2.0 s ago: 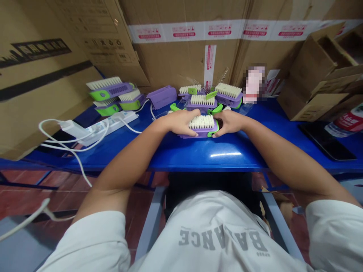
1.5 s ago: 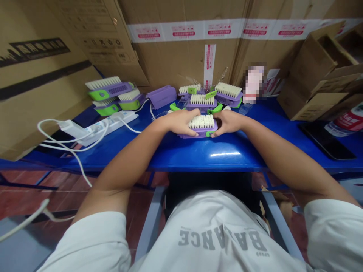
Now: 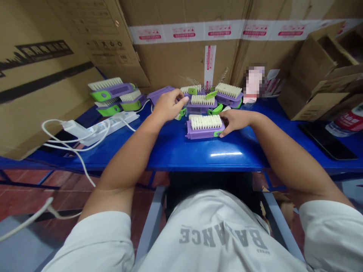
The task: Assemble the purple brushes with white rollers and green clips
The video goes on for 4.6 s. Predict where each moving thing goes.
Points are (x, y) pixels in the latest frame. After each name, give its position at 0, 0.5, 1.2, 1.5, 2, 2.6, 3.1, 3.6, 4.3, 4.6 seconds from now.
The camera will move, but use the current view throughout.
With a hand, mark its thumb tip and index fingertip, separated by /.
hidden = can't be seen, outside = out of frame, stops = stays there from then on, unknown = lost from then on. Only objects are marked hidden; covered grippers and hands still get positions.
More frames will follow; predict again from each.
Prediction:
green clip with metal spring: (212, 95) (212, 95) (212, 95) (212, 95) (212, 95) (212, 95) (213, 90) (176, 86) stops
left hand: (187, 99)/(185, 101) (184, 110)/(185, 106) (180, 111)/(181, 106) (181, 112)/(182, 107) (185, 109)/(186, 103) (207, 101)/(209, 91) (207, 98)/(213, 95) (176, 93)/(180, 86) (181, 90)/(179, 83) (179, 92)/(180, 85)
right hand: (219, 138)/(220, 125) (218, 138)/(219, 126) (219, 138)/(218, 126) (218, 138)/(218, 126) (217, 139)/(216, 126) (217, 139)/(218, 125) (216, 138)/(218, 126) (216, 139)/(216, 126) (211, 138)/(204, 118) (215, 136)/(207, 119)

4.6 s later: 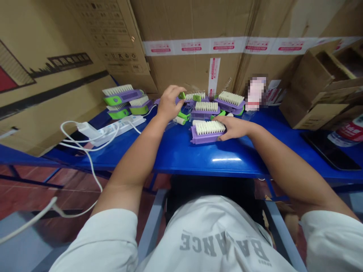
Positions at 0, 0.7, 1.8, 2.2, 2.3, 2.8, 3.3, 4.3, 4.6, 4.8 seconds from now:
purple brush with white bristles: (208, 132) (212, 132) (210, 128) (210, 129) (210, 129) (213, 131) (220, 131) (235, 130) stops
green clip with metal spring: (182, 94) (178, 90) (176, 94) (179, 96) (182, 96) (184, 95) (187, 101) (184, 129) stops
left hand: (185, 99)/(186, 92) (187, 92)/(180, 83) (174, 85)/(178, 90) (178, 84)/(179, 93) (179, 85)/(180, 90) (187, 102)/(185, 92) (191, 110)/(188, 97) (181, 139)/(189, 130) (181, 140)/(189, 131) (181, 140)/(185, 132)
right hand: (217, 141)/(210, 125) (220, 143)/(210, 118) (217, 138)/(209, 113) (216, 139)/(209, 115) (216, 139)/(209, 115) (220, 141)/(210, 119) (231, 140)/(217, 123) (244, 141)/(239, 129) stops

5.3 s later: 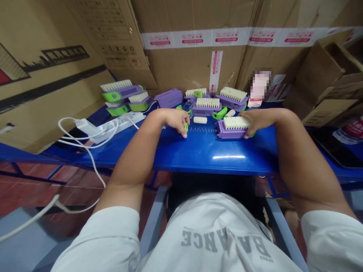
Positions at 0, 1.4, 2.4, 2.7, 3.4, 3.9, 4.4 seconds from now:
green clip with metal spring: (186, 128) (189, 130) (192, 129) (191, 130) (194, 132) stops
left hand: (185, 138)/(188, 130) (192, 129)/(189, 127) (193, 134)/(195, 128) (193, 133)/(196, 126) (196, 134)/(196, 126) stops
right hand: (244, 140)/(237, 127) (239, 139)/(231, 126) stops

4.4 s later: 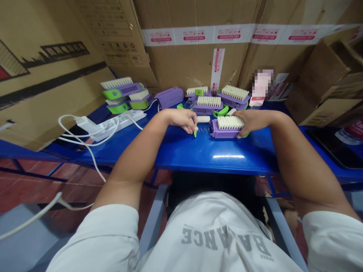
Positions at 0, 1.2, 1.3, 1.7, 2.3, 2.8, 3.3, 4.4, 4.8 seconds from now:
purple brush with white bristles: (228, 127) (227, 127) (227, 127) (226, 127) (225, 128) (224, 128) (224, 128) (221, 129) (221, 129)
left hand: (197, 133)/(196, 125) (198, 132)/(196, 125) (199, 132)/(197, 125) (200, 132)/(197, 124) (201, 133)/(198, 124) stops
right hand: (238, 139)/(232, 125) (237, 138)/(231, 125) (237, 139)/(231, 125) (237, 139)/(231, 125) (235, 139)/(229, 125) (234, 139)/(228, 125) (233, 139)/(228, 126) stops

